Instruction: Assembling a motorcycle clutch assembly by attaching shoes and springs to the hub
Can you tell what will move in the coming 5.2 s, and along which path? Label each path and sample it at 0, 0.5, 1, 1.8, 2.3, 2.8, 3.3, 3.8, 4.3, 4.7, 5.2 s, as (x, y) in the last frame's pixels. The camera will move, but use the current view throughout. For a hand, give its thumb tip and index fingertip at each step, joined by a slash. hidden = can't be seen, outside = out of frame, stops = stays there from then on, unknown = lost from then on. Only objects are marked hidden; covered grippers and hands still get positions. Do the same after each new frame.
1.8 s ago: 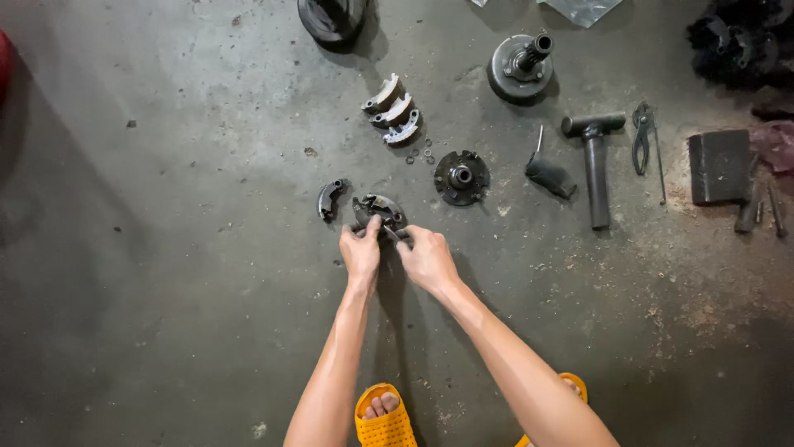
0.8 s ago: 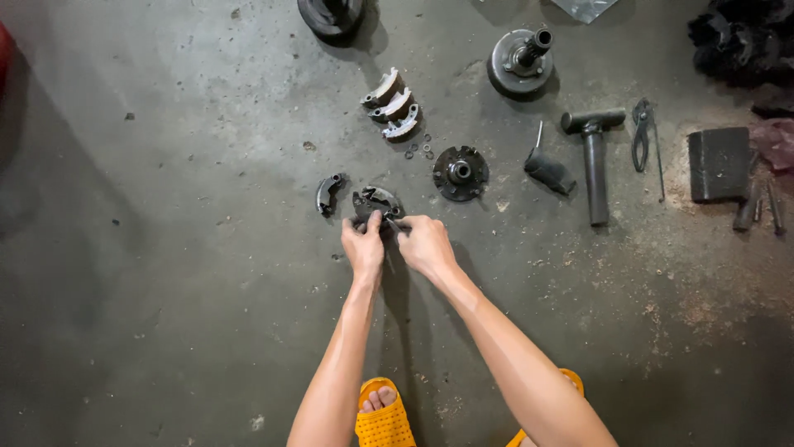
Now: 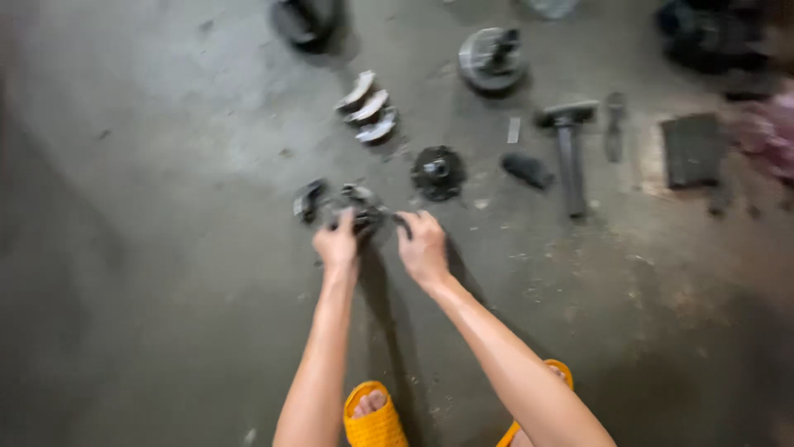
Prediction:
worn dark clutch shoe: (356, 226) (340, 224) (342, 222) (350, 217) stops
dark pointed metal pry tool: (399, 221) (427, 227) stops
thin metal hook rod: (633, 130) (653, 107) (663, 83) (379, 210) (375, 213) (379, 215) (369, 219) (372, 216) (371, 217) (372, 219) (397, 215)
right hand: (401, 229)/(396, 216) (636, 115)/(639, 117) (644, 91)/(660, 87) (383, 213)/(382, 216) (375, 218)/(381, 221) (380, 220)/(379, 222) (370, 227)/(368, 224) (370, 220)/(369, 218) (370, 221)/(370, 223) (372, 224)/(372, 223) (392, 215)/(391, 222)

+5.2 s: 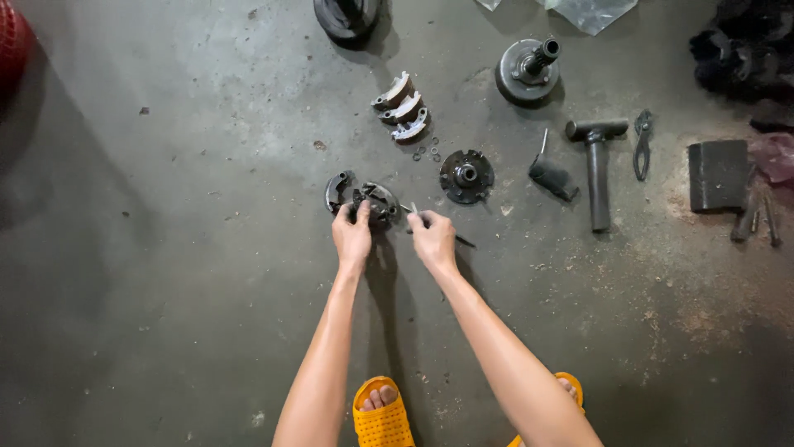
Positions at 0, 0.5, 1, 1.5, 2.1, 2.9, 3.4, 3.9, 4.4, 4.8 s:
worn dark clutch shoe: (382, 195) (385, 197) (391, 201) (383, 228) (394, 211) (379, 200) stops
worn dark clutch shoe: (368, 217) (373, 220) (383, 220) (374, 237) (367, 212) (339, 212) (351, 222) (344, 214) (344, 224) (354, 223)
thin metal hook rod: (419, 219) (400, 230) (407, 223) (404, 219) (392, 214) (402, 221) (406, 232) (398, 208) (377, 237) (386, 228)
left hand: (366, 203)/(362, 205) (366, 205)/(363, 209) (371, 216)/(381, 186) (373, 219)/(377, 214) (376, 223)/(366, 221) (342, 201)/(338, 202) (358, 204)/(354, 207) (351, 204)/(347, 213) (358, 205)/(342, 212) (360, 205)/(352, 211)
right hand: (413, 217)/(411, 224) (398, 231)/(398, 235) (403, 226)/(401, 221) (401, 221)/(398, 217) (392, 217)/(400, 214) (372, 211)/(370, 207) (374, 215)/(376, 211) (391, 207)/(389, 202) (376, 240)/(370, 233) (383, 232)/(380, 226)

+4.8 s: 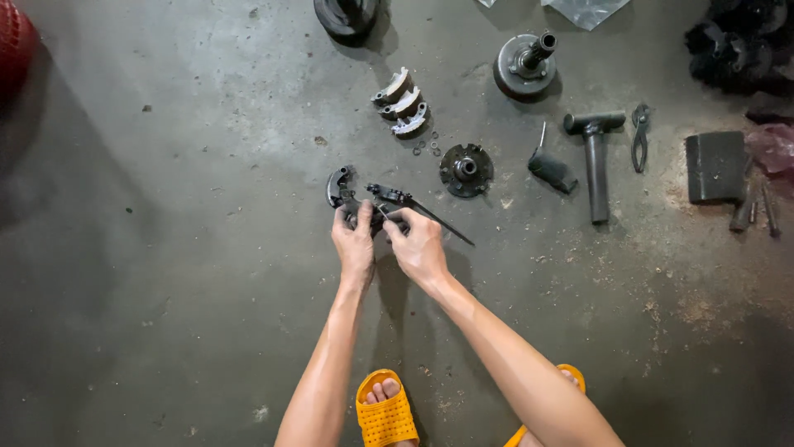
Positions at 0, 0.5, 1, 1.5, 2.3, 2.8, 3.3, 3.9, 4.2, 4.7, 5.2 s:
worn dark clutch shoe: (361, 219) (360, 216) (364, 209) (368, 204) (367, 207) (370, 211) (373, 208) (375, 203) (367, 206) (359, 206) (359, 204)
thin metal hook rod: (393, 222) (392, 226) (391, 219) (398, 219) (401, 206) (405, 205) (416, 207) (403, 212) (402, 208) (396, 219) (396, 219)
left hand: (367, 201)/(359, 206) (374, 206)/(360, 210) (360, 199)/(367, 205) (367, 195)/(369, 195) (369, 202)/(366, 198) (374, 210)/(367, 203) (378, 210)/(370, 199) (378, 208)/(376, 209) (377, 204)/(372, 203) (368, 201)/(359, 201) (371, 202)/(360, 200)
right hand: (390, 226)/(387, 221) (392, 233)/(389, 232) (391, 223)/(392, 191) (383, 214)/(387, 190) (391, 216)/(391, 213) (394, 213)/(392, 210) (399, 217)/(400, 212) (396, 211)/(397, 209) (395, 209)/(396, 204) (397, 225)/(392, 219) (397, 221)/(393, 220)

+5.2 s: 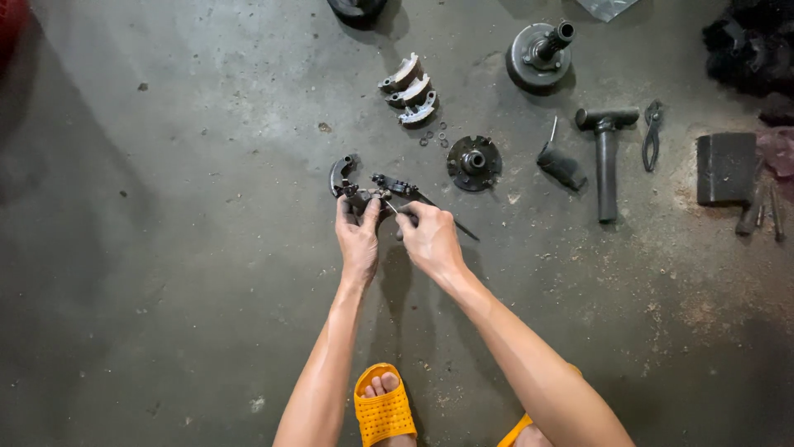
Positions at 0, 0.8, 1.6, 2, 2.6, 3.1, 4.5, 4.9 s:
worn dark clutch shoe: (395, 185) (395, 185) (384, 185) (357, 185) (362, 187) (359, 185) (365, 192) (368, 190)
worn dark clutch shoe: (363, 200) (355, 200) (352, 211) (342, 217) stops
thin metal hook rod: (401, 216) (412, 211) (419, 218) (422, 221) (418, 221) (413, 222) (390, 205) (397, 196)
left hand: (376, 198)/(365, 196) (359, 204)/(353, 192) (367, 205)/(360, 194) (358, 186)/(362, 184) (378, 194)/(372, 182) (375, 188)/(362, 187) (355, 181)/(356, 185) (358, 180)/(356, 185)
right hand: (402, 219)/(398, 217) (409, 214)/(405, 210) (396, 201)/(403, 185) (393, 198)/(393, 193) (393, 198)/(394, 196) (392, 195)/(390, 195) (389, 206)/(388, 175) (396, 190)/(387, 175)

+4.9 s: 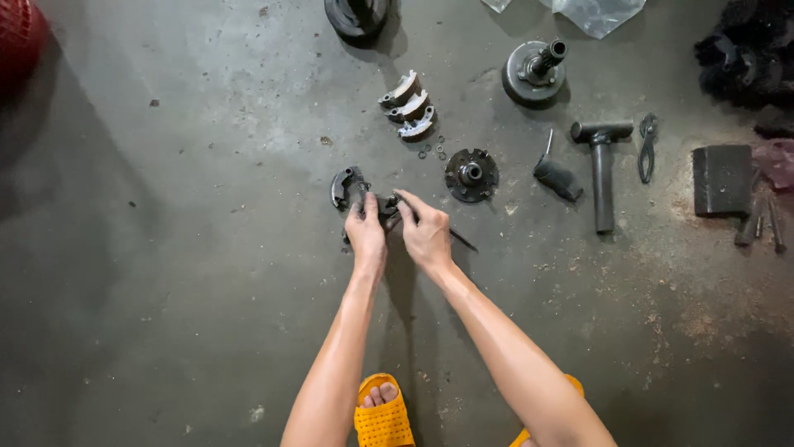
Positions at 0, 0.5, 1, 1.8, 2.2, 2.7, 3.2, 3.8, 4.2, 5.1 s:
worn dark clutch shoe: (341, 185) (341, 185) (341, 185) (341, 185) (339, 179) (351, 191) (359, 194) (359, 195) (341, 191) (332, 195)
worn dark clutch shoe: (376, 205) (346, 207) (366, 207) (302, 209) (297, 215) stops
worn dark clutch shoe: (355, 227) (355, 227) (355, 227) (355, 227) (355, 227) (355, 227) (355, 227) (355, 227) (355, 227) (360, 207)
thin metal hook rod: (404, 210) (422, 196) (428, 204) (469, 193) (422, 194) (406, 201) (418, 232) (422, 227) (432, 182) (430, 210)
left hand: (366, 196)/(363, 201) (352, 207)/(338, 200) (368, 213)/(362, 189) (305, 219)/(291, 216) (340, 192)/(334, 184) (366, 197)/(360, 196) (373, 197)/(368, 200) (373, 193)/(368, 201) (329, 200)/(328, 186) (360, 202)/(360, 196)
right hand: (403, 204)/(395, 190) (425, 199)/(420, 188) (395, 210)/(394, 205) (432, 192)/(435, 195) (424, 195)/(424, 197) (400, 204)/(393, 198) (394, 206)/(393, 207) (406, 186)/(406, 195) (420, 185)/(421, 184) (392, 203)/(389, 202)

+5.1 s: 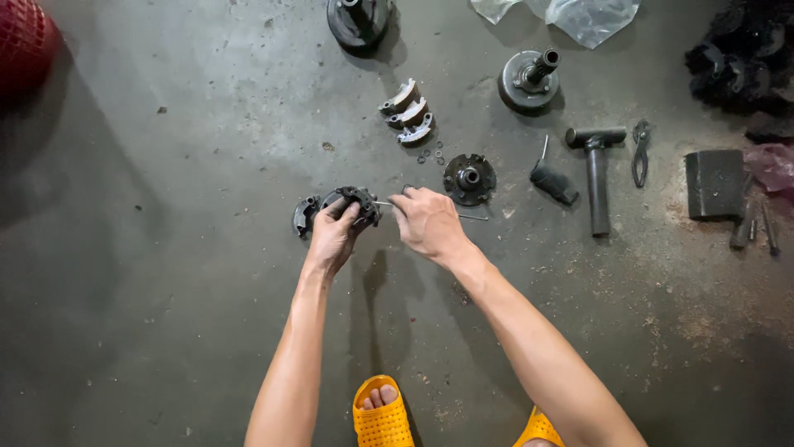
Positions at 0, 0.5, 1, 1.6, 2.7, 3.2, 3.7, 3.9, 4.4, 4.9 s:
worn dark clutch shoe: (362, 205) (369, 200) (376, 213) (385, 215) (389, 209) (364, 204) stops
thin metal hook rod: (431, 211) (430, 207) (436, 219) (440, 223) (438, 219) (429, 182) (406, 193) (422, 231) stops
left hand: (361, 204)/(361, 198) (372, 204)/(370, 195) (384, 225)/(385, 209) (392, 227)/(392, 211) (389, 196)/(392, 209) (364, 206)/(366, 201) (362, 197)/(357, 198) (362, 197)/(359, 199) (369, 206)/(363, 199) (374, 205)/(365, 203)
right hand: (393, 204)/(390, 203) (394, 209)/(395, 207) (385, 231)/(417, 225) (390, 236)/(419, 230) (399, 224)/(413, 222) (421, 184)/(429, 181) (397, 195)/(395, 201) (384, 216)/(385, 212) (388, 211)/(388, 212) (389, 210)/(390, 213)

